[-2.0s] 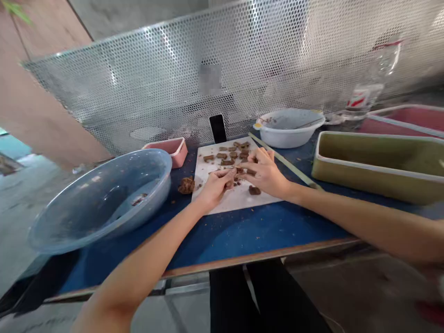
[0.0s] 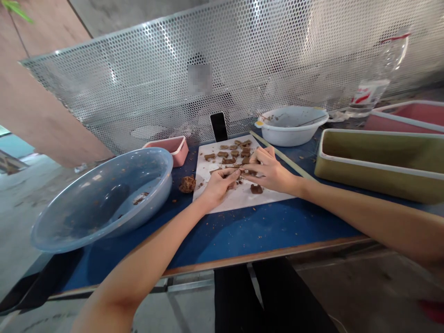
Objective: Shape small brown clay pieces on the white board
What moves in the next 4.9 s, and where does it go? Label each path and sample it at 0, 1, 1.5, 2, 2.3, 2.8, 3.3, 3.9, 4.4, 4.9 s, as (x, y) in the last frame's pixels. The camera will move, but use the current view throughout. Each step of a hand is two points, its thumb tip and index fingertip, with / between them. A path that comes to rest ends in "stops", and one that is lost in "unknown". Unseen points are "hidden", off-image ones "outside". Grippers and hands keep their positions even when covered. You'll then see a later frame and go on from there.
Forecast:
right hand: (243, 174)/(240, 171) (243, 171)/(239, 169) (248, 163)/(247, 162) (245, 166)/(246, 168) (243, 170)/(244, 170) (244, 166)/(243, 166) (249, 169)/(248, 167) (246, 176)/(251, 174) (244, 181)/(241, 171) (245, 177)/(240, 174)

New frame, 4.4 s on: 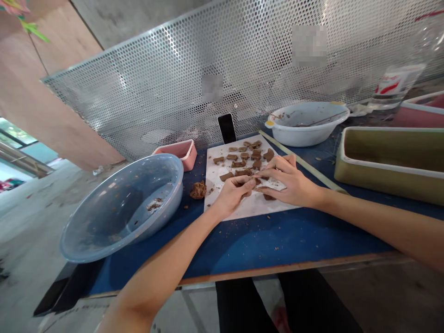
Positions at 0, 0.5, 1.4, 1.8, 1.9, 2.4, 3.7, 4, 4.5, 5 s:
left hand: (259, 182)/(253, 189) (261, 185)/(258, 186) (257, 179)/(253, 186) (245, 169)/(244, 181) (244, 170)/(243, 181) (259, 179)/(258, 186) (244, 170)/(248, 176) stops
right hand: (258, 188)/(254, 178) (259, 184)/(253, 181) (260, 181)/(253, 178) (263, 176)/(273, 183) (264, 174)/(270, 181) (264, 183)/(257, 180) (270, 195)/(269, 196) stops

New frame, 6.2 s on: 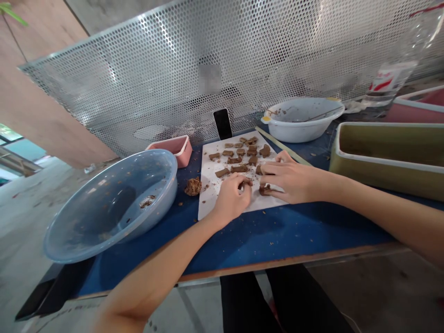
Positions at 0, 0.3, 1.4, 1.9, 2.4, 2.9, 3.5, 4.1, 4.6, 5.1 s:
small brown clay piece: (247, 181) (247, 182) (246, 180) (245, 180) (248, 180) (253, 176) (256, 176) (257, 178) (248, 178) (250, 175)
left hand: (246, 184)/(252, 189) (246, 185)/(253, 189) (230, 169)/(236, 169) (245, 184)/(243, 183) (248, 184)/(249, 183) (257, 176)/(252, 180) (260, 179)/(255, 184) (263, 182)/(258, 185) (251, 182)/(252, 185) (253, 176)/(250, 181)
right hand: (263, 188)/(266, 187) (262, 187)/(267, 188) (261, 177)/(271, 182) (259, 177)/(259, 175) (257, 180)/(257, 177) (259, 178)/(250, 173) (260, 178)/(255, 176) (259, 177)/(257, 178) (261, 172)/(262, 173) (259, 173)/(258, 172)

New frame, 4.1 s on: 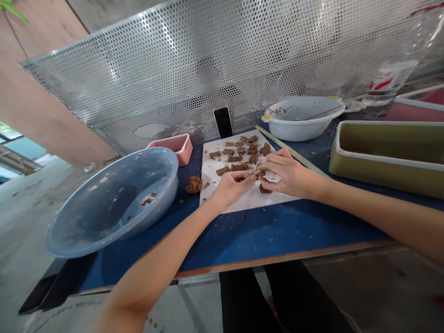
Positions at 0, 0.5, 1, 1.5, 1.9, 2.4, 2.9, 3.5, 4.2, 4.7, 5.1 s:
small brown clay piece: (257, 175) (248, 176) (250, 173) (253, 171) (256, 173) (257, 174) (257, 173) (253, 170) (253, 170) (259, 174) (259, 174)
left hand: (263, 179)/(258, 182) (251, 180)/(252, 183) (253, 173)/(250, 179) (253, 175)/(254, 176) (261, 177)/(261, 178) (264, 177)/(257, 183) (260, 174)/(254, 183) (252, 173)/(249, 191) (249, 171)/(254, 170) (261, 176)/(261, 180) (259, 174)/(259, 181)

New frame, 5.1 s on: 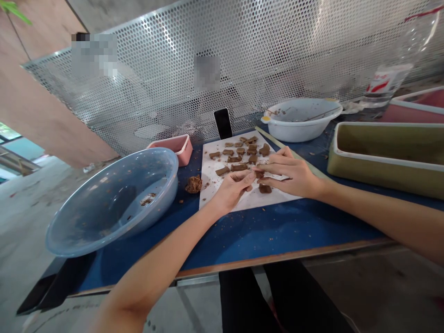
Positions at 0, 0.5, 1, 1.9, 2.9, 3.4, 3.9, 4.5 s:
left hand: (258, 174)/(258, 181) (264, 180)/(252, 189) (260, 176)/(260, 177) (245, 163)/(252, 167) (239, 167)/(247, 166) stops
right hand: (259, 179)/(250, 170) (260, 178)/(256, 178) (258, 177)/(250, 172) (263, 163)/(261, 165) (257, 170)/(258, 170) (257, 172)/(260, 175) stops

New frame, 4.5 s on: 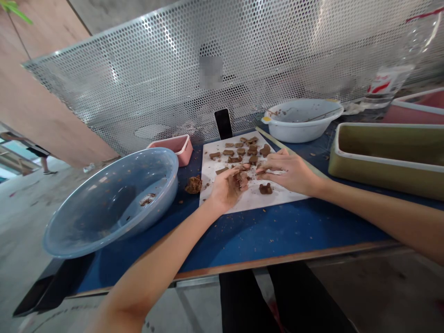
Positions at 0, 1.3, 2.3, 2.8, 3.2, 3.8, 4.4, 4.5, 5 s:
left hand: (241, 169)/(246, 168) (259, 176)/(253, 180) (262, 179)/(252, 190) (259, 177)/(257, 181) (251, 167)/(253, 173) (247, 163)/(248, 169) (248, 168)/(245, 167) (244, 169)/(242, 166) (246, 173)/(246, 169)
right hand: (257, 173)/(258, 176) (257, 182)/(249, 170) (259, 180)/(255, 178) (260, 178)/(252, 174) (260, 175)/(265, 178) (262, 189)/(264, 189) (266, 186)/(266, 189) stops

